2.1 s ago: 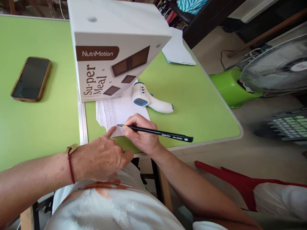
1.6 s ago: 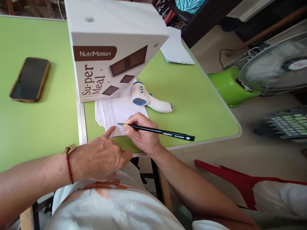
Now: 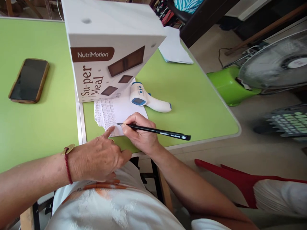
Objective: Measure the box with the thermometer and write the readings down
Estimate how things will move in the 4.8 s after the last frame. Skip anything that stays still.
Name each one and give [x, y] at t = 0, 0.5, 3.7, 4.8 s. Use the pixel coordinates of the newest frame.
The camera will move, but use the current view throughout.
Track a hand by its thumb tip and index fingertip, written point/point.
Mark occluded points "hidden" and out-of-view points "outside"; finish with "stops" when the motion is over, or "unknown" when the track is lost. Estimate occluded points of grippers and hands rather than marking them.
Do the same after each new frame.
white NutriMotion Super Meal box: [110, 59] [110, 59] [112, 62] [103, 65]
white and blue infrared thermometer: [148, 100] [148, 100] [129, 123] [154, 97]
black pen: [153, 131] [155, 131] hidden [138, 126]
left hand: [118, 177]/[115, 163] [118, 175]/[115, 163] [98, 85]/[83, 68] [80, 82]/[47, 33]
right hand: [124, 125]/[128, 129] [124, 125]/[129, 129] [127, 134]/[117, 133] [134, 117]/[127, 114]

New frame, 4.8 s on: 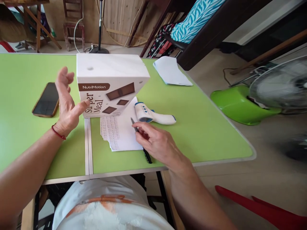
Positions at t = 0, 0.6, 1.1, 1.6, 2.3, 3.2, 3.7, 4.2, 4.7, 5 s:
white NutriMotion Super Meal box: [109, 89] [112, 81] stops
black pen: [141, 141] [167, 156] [164, 146] [162, 146] [162, 146] [160, 147] stops
left hand: [91, 102]/[70, 68] [123, 144]/[125, 143] [130, 170]/[136, 160] [131, 168]/[137, 163] [130, 168]/[136, 163] [132, 170]/[136, 164] [132, 172]/[137, 163] [132, 169]/[137, 163] stops
right hand: [137, 132]/[131, 129] [151, 140]/[139, 133] [132, 139]/[133, 141] [133, 141]/[133, 143] stops

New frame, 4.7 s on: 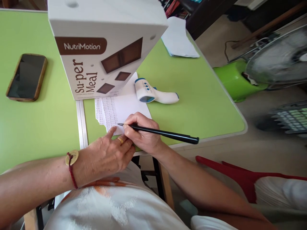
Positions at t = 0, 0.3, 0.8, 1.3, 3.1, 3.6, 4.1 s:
white NutriMotion Super Meal box: [102, 49] [102, 49] [102, 49] [102, 49] hidden hidden [100, 58]
white and blue infrared thermometer: [154, 94] [154, 94] [154, 94] [154, 94] [157, 105] [117, 118] [115, 118]
black pen: [158, 132] [158, 131] [159, 130] [159, 131] [127, 133] hidden hidden
right hand: [126, 125]/[129, 130] [126, 125]/[128, 129] [127, 124]/[130, 129] [126, 124]/[129, 129] [140, 123]/[138, 114] [110, 129]/[106, 129] [109, 130]/[106, 135]

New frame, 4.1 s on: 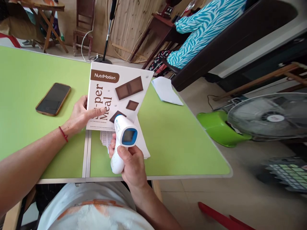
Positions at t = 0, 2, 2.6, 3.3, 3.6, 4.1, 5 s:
white NutriMotion Super Meal box: [117, 94] [110, 89] stops
white and blue infrared thermometer: [123, 139] [152, 131] stops
black pen: hidden [130, 151] [168, 157] [156, 162] [154, 162] [157, 162] [157, 163]
left hand: [105, 111]/[97, 101] [101, 105]/[82, 72] [120, 194]/[110, 185] [116, 184]/[110, 185] [117, 183]/[110, 185] [116, 183]/[109, 183] [117, 179]/[109, 183]
right hand: [117, 147]/[113, 151] [126, 145]/[124, 139] [153, 140]/[138, 135] [127, 148]/[129, 155] [126, 148]/[129, 155] [127, 149]/[130, 154] [128, 149]/[131, 154]

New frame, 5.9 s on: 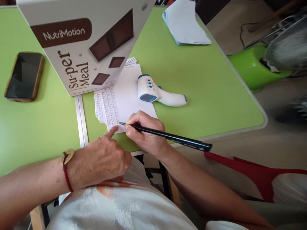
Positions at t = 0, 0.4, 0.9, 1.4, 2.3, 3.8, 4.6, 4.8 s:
white NutriMotion Super Meal box: [89, 38] [89, 38] [89, 38] [89, 38] [89, 38] [89, 38] [98, 61] [98, 58]
white and blue infrared thermometer: [158, 94] [158, 94] [158, 94] [158, 94] [158, 94] [150, 93] [129, 121] [126, 121]
black pen: [165, 135] [167, 136] [169, 133] [167, 133] [148, 117] stops
left hand: [121, 162]/[112, 165] [127, 172]/[112, 165] [121, 164]/[112, 164] [118, 159]/[112, 164] [124, 161]/[111, 155] [87, 91]/[55, 77] [88, 83]/[83, 72] [89, 84]/[83, 72]
right hand: [127, 124]/[132, 131] [129, 124]/[133, 131] [131, 124]/[134, 129] [130, 123]/[134, 129] [132, 127]/[131, 112] [153, 102]/[150, 84] [116, 141]/[117, 139] [113, 137]/[115, 134]

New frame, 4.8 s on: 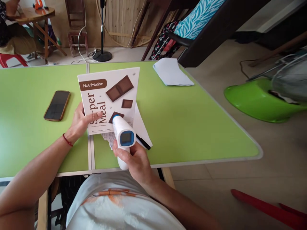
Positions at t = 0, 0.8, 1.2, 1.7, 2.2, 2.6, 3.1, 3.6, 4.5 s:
white NutriMotion Super Meal box: [108, 100] [110, 101] [109, 98] [104, 92] stops
white and blue infrared thermometer: [123, 139] [124, 141] [124, 137] [148, 115] [150, 117] stops
black pen: [141, 140] [141, 140] [141, 140] [141, 140] [132, 133] [141, 137] [148, 145] [145, 147] [145, 147]
left hand: [102, 114]/[99, 106] [103, 115]/[98, 105] [103, 115]/[96, 101] [97, 113]/[86, 97] unknown
right hand: [114, 148]/[117, 147] [114, 150]/[115, 147] [118, 149]/[117, 148] [146, 120]/[149, 114] [133, 133]/[127, 127] [137, 136]/[138, 129] [129, 143]/[130, 143] [126, 144]/[129, 149] [127, 144]/[129, 149]

